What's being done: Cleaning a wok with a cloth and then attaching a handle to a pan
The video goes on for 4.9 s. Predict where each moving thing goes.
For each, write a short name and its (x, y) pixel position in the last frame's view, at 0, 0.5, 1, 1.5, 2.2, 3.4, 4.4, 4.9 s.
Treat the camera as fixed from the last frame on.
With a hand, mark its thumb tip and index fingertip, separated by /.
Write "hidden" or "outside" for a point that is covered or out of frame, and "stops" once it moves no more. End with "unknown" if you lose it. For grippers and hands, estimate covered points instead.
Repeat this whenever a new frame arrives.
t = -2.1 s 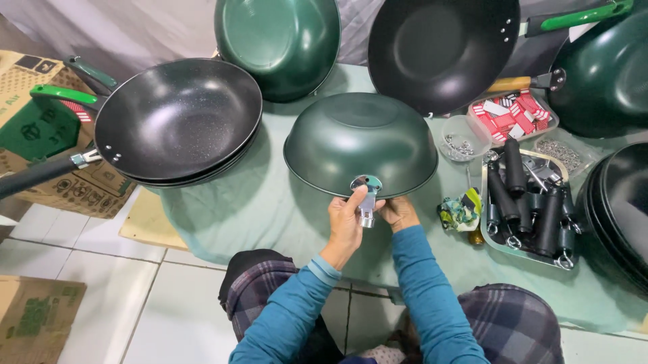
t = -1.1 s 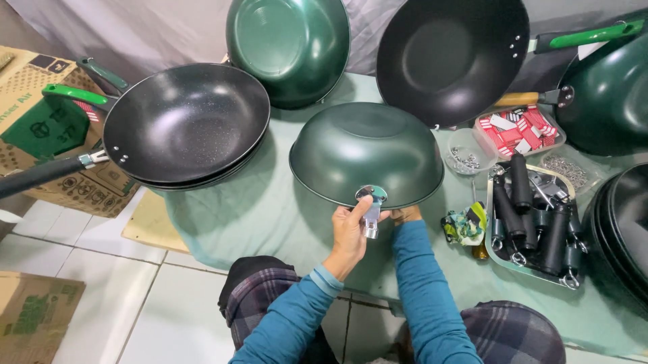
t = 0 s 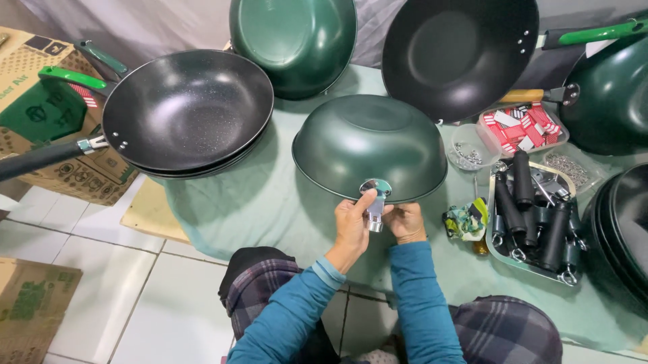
left hand: (376, 191)/(373, 194) (377, 193)/(375, 196) (377, 193)/(376, 198) (379, 194)/(378, 198) (380, 191)/(380, 194) (384, 193)/(386, 199) stops
right hand: (394, 201)/(389, 183) (388, 212)/(388, 192) (430, 222)/(424, 212) (427, 238)/(429, 235) (385, 181)/(384, 176) (393, 184)/(391, 183) (414, 189)/(394, 186) (416, 189)/(394, 185)

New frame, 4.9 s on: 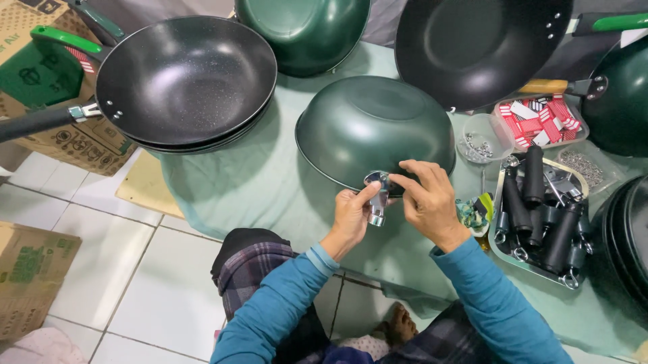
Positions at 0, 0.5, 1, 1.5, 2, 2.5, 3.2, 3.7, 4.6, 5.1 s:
right hand: (414, 182)/(391, 177) (410, 181)/(388, 173) (409, 183)/(384, 175) (412, 181)/(391, 179) (390, 179)/(387, 176) (391, 177)/(387, 176) (388, 178)/(389, 176) (388, 178)/(386, 178) (483, 139)/(481, 137) (475, 133)/(475, 133)

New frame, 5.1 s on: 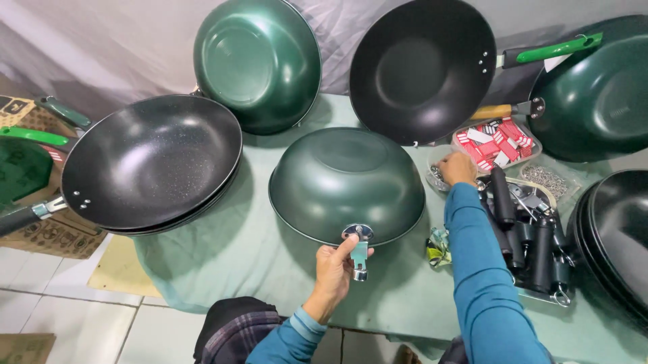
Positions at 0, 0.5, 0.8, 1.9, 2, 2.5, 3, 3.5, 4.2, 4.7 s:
chrome handle bracket: (358, 250) (357, 248) (356, 248) (350, 246) (350, 246) (349, 245) (347, 244) (348, 247) stops
left hand: (356, 239)/(359, 240) (352, 236)/(358, 246) (355, 239)/(358, 242) (348, 236)/(350, 239) (349, 236)/(350, 238) (347, 236)/(348, 237) (343, 234)/(344, 232) (346, 235)/(347, 239) (347, 236)/(348, 245) (344, 238)/(347, 246)
right hand: (438, 163)/(439, 162) (437, 164)/(445, 160) (439, 158)/(439, 157) (380, 246)/(389, 235) (370, 241)/(378, 230) (364, 229)/(370, 213) (358, 228)/(362, 212) (362, 234)/(366, 218) (390, 236)/(395, 224) (441, 207)/(440, 193)

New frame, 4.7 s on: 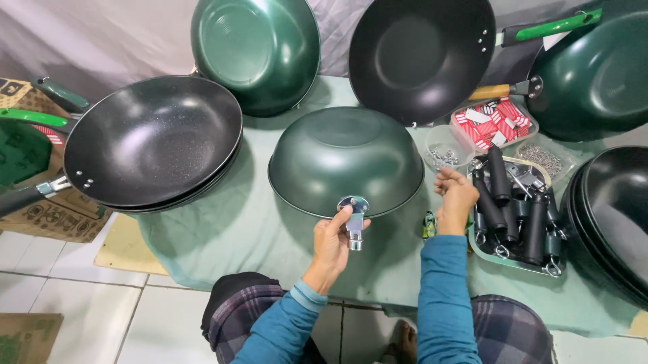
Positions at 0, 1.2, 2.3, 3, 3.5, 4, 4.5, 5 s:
right hand: (442, 183)/(442, 169) (445, 157)/(440, 157) (449, 153)/(451, 150) (448, 156)/(443, 155) (459, 135)/(450, 122) (404, 196)/(398, 179) (370, 212)/(367, 203) (369, 211)/(367, 207)

